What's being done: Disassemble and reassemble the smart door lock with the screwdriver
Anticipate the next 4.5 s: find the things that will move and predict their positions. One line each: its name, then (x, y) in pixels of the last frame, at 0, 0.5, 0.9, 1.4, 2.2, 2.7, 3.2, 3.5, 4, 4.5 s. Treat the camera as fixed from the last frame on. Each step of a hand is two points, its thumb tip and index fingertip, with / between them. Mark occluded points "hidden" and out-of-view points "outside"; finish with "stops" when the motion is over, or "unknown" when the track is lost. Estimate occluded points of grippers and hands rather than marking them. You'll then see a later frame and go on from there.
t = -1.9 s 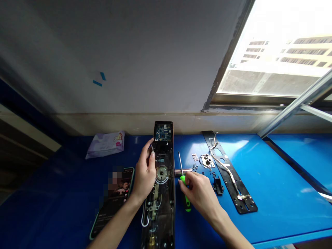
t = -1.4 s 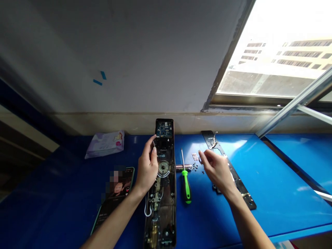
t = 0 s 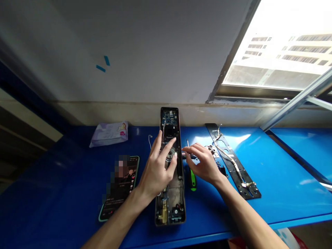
left hand: (174, 155)/(176, 138) (174, 145)/(167, 129) (170, 145)/(158, 127) (172, 145)/(162, 127) (173, 154)/(177, 140) (176, 155)/(176, 159) (179, 157)/(174, 167) stops
right hand: (187, 154)/(181, 153) (187, 153)/(181, 153) (186, 155)/(180, 154) (186, 155)/(180, 154) (187, 154)/(181, 147) (189, 153)/(189, 155) (189, 155)/(189, 145) (189, 156)/(188, 146) (189, 157)/(189, 146) (191, 153)/(195, 157)

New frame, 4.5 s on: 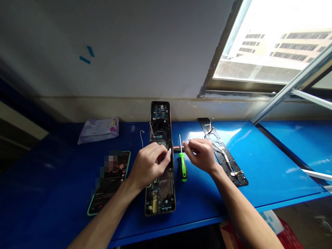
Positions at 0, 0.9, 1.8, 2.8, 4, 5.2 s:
green and black screwdriver: (183, 160) (183, 160) (181, 160) (196, 132) (204, 117) (199, 120)
black smart door lock body: (161, 157) (161, 157) (161, 157) (157, 172) (173, 182) (173, 178)
left hand: (169, 151)/(165, 161) (169, 150)/(165, 161) (156, 140)/(157, 133) (148, 147)/(147, 133) (161, 151)/(158, 138) (179, 138)/(185, 128)
right hand: (181, 145)/(185, 149) (187, 141)/(180, 138) (179, 160)/(174, 158) (194, 134)/(198, 132) (201, 114)/(211, 105) (194, 121)/(197, 118)

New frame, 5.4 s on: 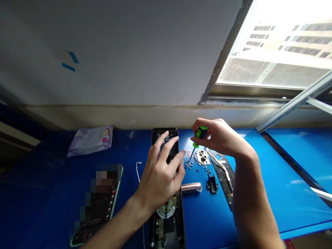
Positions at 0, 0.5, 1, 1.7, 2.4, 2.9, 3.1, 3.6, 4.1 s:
green and black screwdriver: (197, 140) (206, 135) (206, 137) (206, 132) (199, 130) (200, 131) (195, 130) (195, 120) (165, 107)
small dark screw: hidden (189, 159) (176, 168) (170, 162) (165, 160) (166, 161) (163, 160) (159, 144) hidden
left hand: (179, 161)/(186, 153) (176, 164)/(181, 157) (177, 171)/(179, 165) (171, 163)/(171, 159) (167, 160)/(168, 155) (167, 161)/(170, 157) (165, 159)/(167, 154) (154, 151)/(151, 134) (154, 152)/(151, 135)
right hand: (192, 140)/(195, 137) (199, 130)/(202, 122) (199, 122)/(217, 111) (202, 114)/(222, 107) (198, 110)/(213, 105) (196, 110)/(211, 105) (192, 117)/(204, 101) (192, 118)/(222, 91) (161, 111)/(176, 58)

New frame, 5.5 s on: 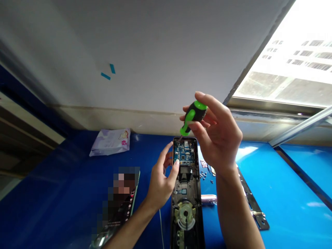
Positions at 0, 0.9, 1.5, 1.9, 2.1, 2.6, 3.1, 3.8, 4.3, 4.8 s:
green and black screwdriver: (188, 124) (197, 130) (196, 129) (196, 131) (195, 129) (193, 131) (191, 135) (195, 133) (198, 134) (235, 137)
right hand: (189, 124)/(193, 94) (203, 125)/(202, 104) (201, 126)/(201, 104) (197, 127)/(197, 106) (203, 125)/(195, 100) (198, 130)/(194, 104) (189, 141)/(187, 121) (190, 139)/(187, 119) (191, 141)/(191, 125) (229, 140)/(258, 118)

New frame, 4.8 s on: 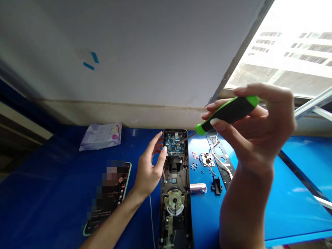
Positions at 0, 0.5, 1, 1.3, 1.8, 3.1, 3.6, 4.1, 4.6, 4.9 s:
green and black screwdriver: (212, 122) (217, 140) (209, 140) (208, 140) (214, 133) (225, 131) (226, 133) (218, 129) (221, 126) (208, 129)
small dark screw: hidden hidden hidden hidden (200, 155) (189, 160) (189, 161) (186, 161) (195, 148) (190, 146)
left hand: (166, 149)/(163, 134) (196, 158)/(203, 156) (194, 159)/(201, 157) (193, 159)/(198, 157) (190, 159)/(196, 154) (185, 161)/(188, 162) (185, 161)/(185, 163) (184, 159)/(184, 162) (177, 158)/(178, 148) (177, 158)/(179, 149)
right hand: (207, 126)/(231, 101) (211, 140)/(217, 130) (202, 140)/(208, 131) (201, 141)/(207, 131) (209, 131)/(217, 119) (219, 122)/(239, 98) (218, 127)/(240, 99) (211, 134)/(233, 87) (215, 130)/(251, 90) (203, 134)/(229, 97)

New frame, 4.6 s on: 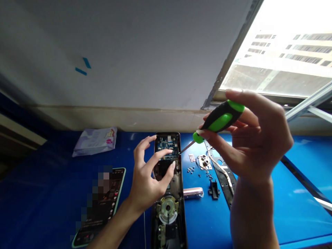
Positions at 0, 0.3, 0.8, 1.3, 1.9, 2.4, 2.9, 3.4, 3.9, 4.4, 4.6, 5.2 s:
green and black screwdriver: (206, 130) (193, 133) (188, 135) (184, 138) (187, 136) (187, 140) (191, 142) (189, 137) (188, 143) (191, 146) (191, 143) (188, 150)
right hand: (202, 134)/(231, 93) (192, 138)/(210, 101) (186, 140)/(190, 108) (192, 140)/(189, 112) (197, 133)/(188, 111) (194, 139)/(190, 116) (193, 142)/(196, 120) (199, 137)/(194, 110) (197, 144)/(193, 119) (189, 150)/(191, 130) (194, 149)/(191, 121) (192, 159)/(191, 141)

